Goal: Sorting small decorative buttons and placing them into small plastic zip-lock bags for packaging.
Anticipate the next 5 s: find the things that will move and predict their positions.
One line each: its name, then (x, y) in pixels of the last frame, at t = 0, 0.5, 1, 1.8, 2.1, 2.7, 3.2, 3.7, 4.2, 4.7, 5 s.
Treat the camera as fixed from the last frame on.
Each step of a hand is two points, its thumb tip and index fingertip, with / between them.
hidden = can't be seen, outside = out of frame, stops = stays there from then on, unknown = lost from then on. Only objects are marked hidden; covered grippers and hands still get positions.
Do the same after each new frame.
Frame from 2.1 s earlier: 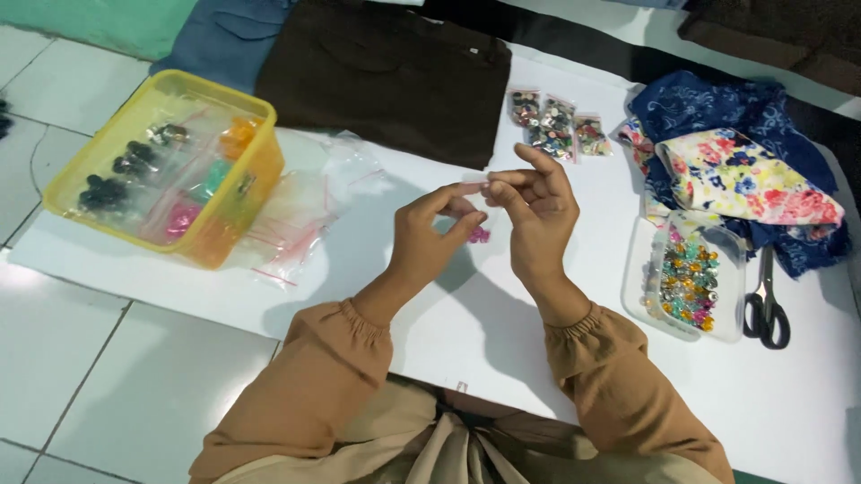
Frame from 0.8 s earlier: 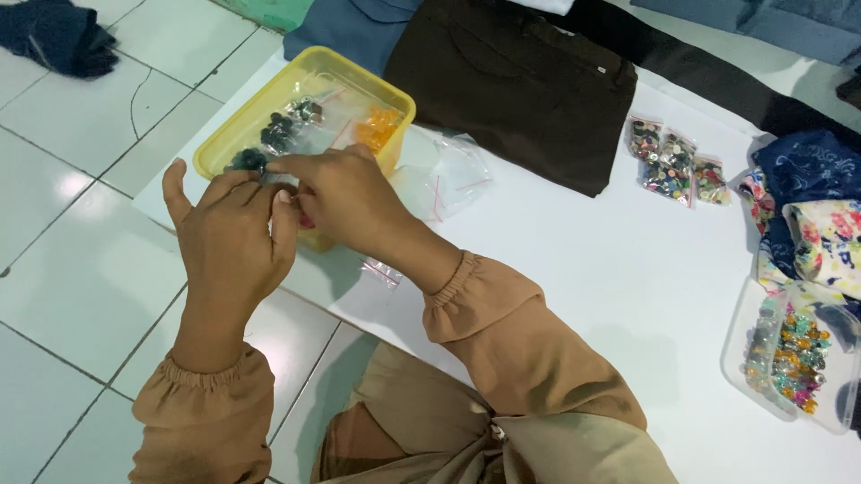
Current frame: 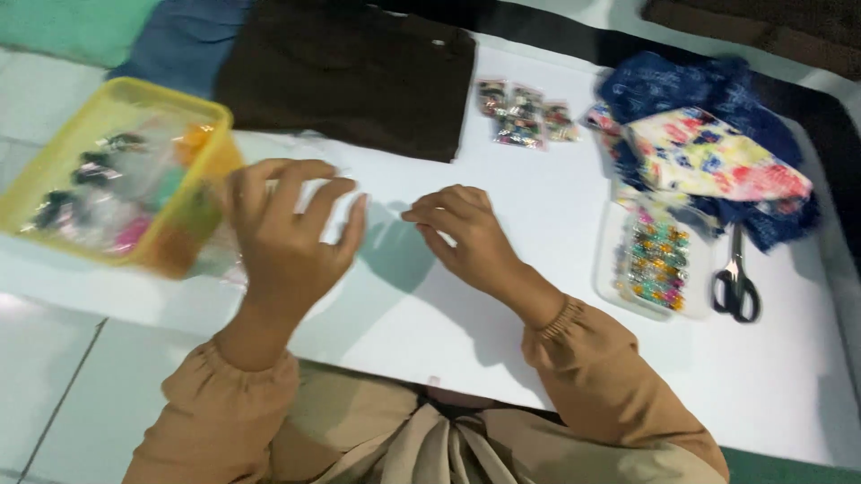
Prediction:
amber button: hidden hidden hidden hidden hidden (551, 221) (504, 211) stops
amber button: hidden hidden hidden hidden hidden hidden (527, 206) (509, 211) stops
left hand: (356, 183)/(347, 188) (620, 254)/(624, 252) (634, 234)/(642, 237) (650, 240)/(646, 238) (671, 229)/(662, 224) (549, 225)/(547, 217) (501, 215)/(499, 209) (496, 213)/(501, 210) (539, 225)/(552, 219) (644, 266)/(645, 268) (640, 261)/(642, 263)
right hand: (420, 223)/(406, 217) (698, 230)/(694, 220) (678, 245)/(674, 234) (668, 252)/(664, 239) (690, 230)/(695, 224) (659, 220)/(666, 217) (525, 211)/(528, 200) (515, 217)/(517, 207) (626, 207)/(628, 190) (672, 267)/(667, 257) (670, 268)/(670, 259)

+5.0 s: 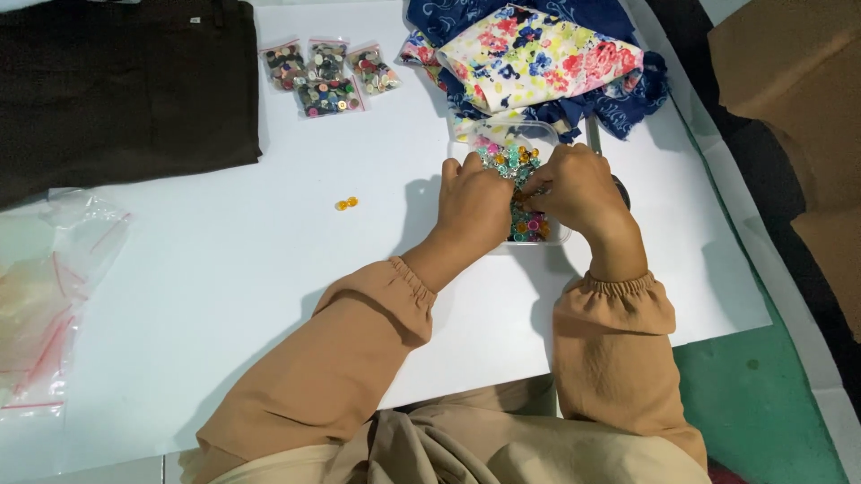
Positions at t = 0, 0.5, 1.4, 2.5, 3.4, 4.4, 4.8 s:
amber button: hidden hidden (319, 219) hidden (336, 213) stops
amber button: hidden hidden hidden hidden hidden (443, 186) (335, 215)
left hand: (498, 204)/(502, 205) (503, 197)/(505, 196) (324, 223)/(316, 215) (364, 219)/(367, 204) (507, 192)/(514, 192) (443, 193)/(440, 182) (329, 224)/(329, 216)
right hand: (531, 201)/(528, 191) (525, 199)/(525, 186) (362, 218)/(355, 207) (418, 191)/(413, 177) (533, 207)/(528, 196) (527, 175)/(528, 166) (400, 200)/(394, 185)

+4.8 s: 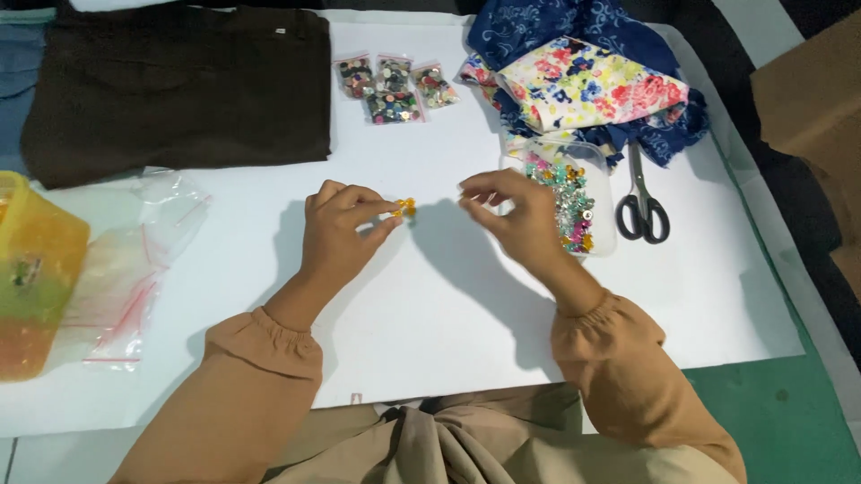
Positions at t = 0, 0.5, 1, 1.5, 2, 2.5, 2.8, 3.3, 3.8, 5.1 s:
amber button: (461, 196) (407, 215) (406, 218) (410, 218) stops
amber button: hidden hidden hidden hidden hidden hidden hidden hidden (503, 185) (401, 225)
left hand: (392, 220)/(395, 212) (389, 227)/(394, 220) (389, 228)/(393, 215) (445, 235)/(451, 226) (528, 219)/(530, 224) (522, 229)/(529, 233) (523, 231)/(529, 235) (538, 216)/(553, 206) (454, 218)/(458, 208) (383, 231)/(389, 214)
right hand: (463, 202)/(461, 187) (414, 222)/(412, 214) (414, 226)/(410, 214) (520, 174)/(515, 156) (562, 182)/(549, 175) (595, 180)/(588, 173) (585, 186)/(580, 172) (578, 185)/(579, 176) (506, 185)/(506, 179) (412, 226)/(410, 222)

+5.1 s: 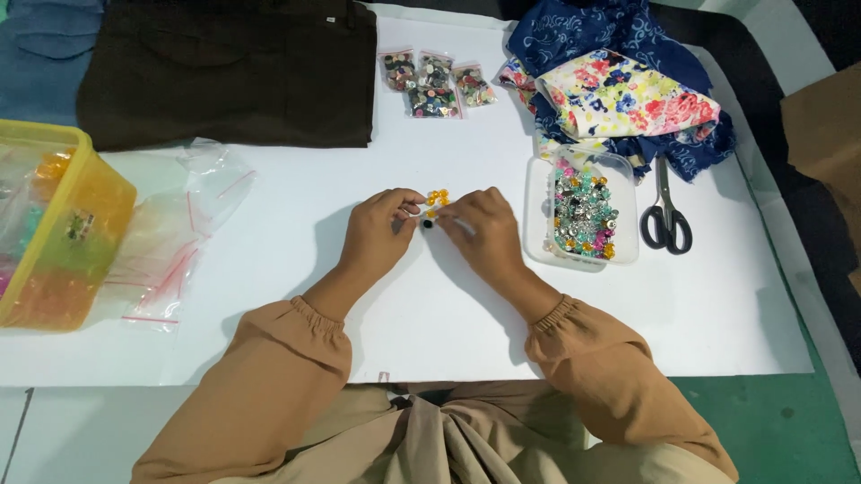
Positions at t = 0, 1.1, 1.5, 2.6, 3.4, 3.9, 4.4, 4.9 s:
small clear zip bag: hidden hidden hidden hidden (153, 295) (174, 254) (384, 179) (398, 171)
left hand: (413, 219)/(421, 203) (429, 229)/(435, 209) (428, 228)/(433, 208) (193, 276)/(195, 249) (146, 300)/(118, 257) (182, 269)/(142, 241) (379, 187)/(378, 166) (394, 173)/(383, 175)
right hand: (442, 217)/(441, 213) (557, 232)/(556, 224) (564, 216)/(564, 211) (265, 256)/(255, 247) (151, 277)/(132, 277) (211, 240)/(200, 240) (402, 179)/(396, 166) (414, 178)/(410, 159)

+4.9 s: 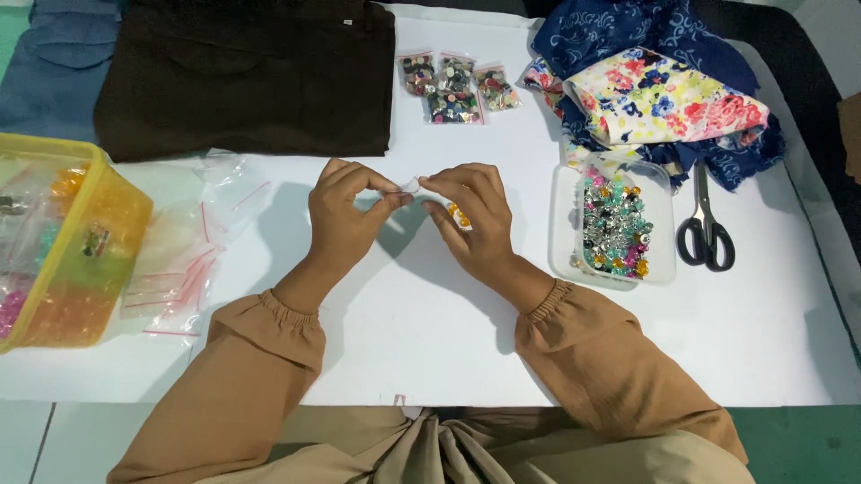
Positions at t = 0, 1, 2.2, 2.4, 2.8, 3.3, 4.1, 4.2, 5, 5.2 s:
small clear zip bag: (409, 190) (421, 212) (399, 206) (399, 204) (403, 212) stops
left hand: (406, 191)/(393, 193) (431, 222)/(426, 186) (421, 210)/(410, 183) (420, 208)/(408, 180) (434, 218)/(420, 190) stops
right hand: (426, 198)/(421, 180) (428, 215)/(424, 198) (449, 240)/(443, 225) (439, 213)/(439, 197) (429, 203)/(427, 180) (464, 209)/(459, 196) (465, 218)/(456, 205) (460, 224)/(449, 212) (445, 199)/(438, 191) (434, 201)/(421, 194)

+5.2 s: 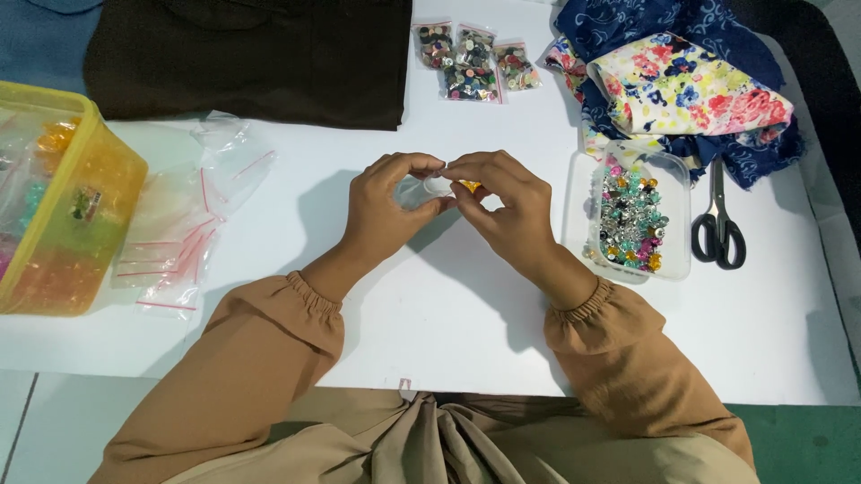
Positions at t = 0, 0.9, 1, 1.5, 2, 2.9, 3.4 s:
right hand: (455, 182)/(444, 174) (486, 194)/(476, 172) (486, 197)/(478, 181) (470, 170)/(474, 153) (447, 182)/(447, 158) (470, 190)/(464, 161) (456, 179)/(464, 149)

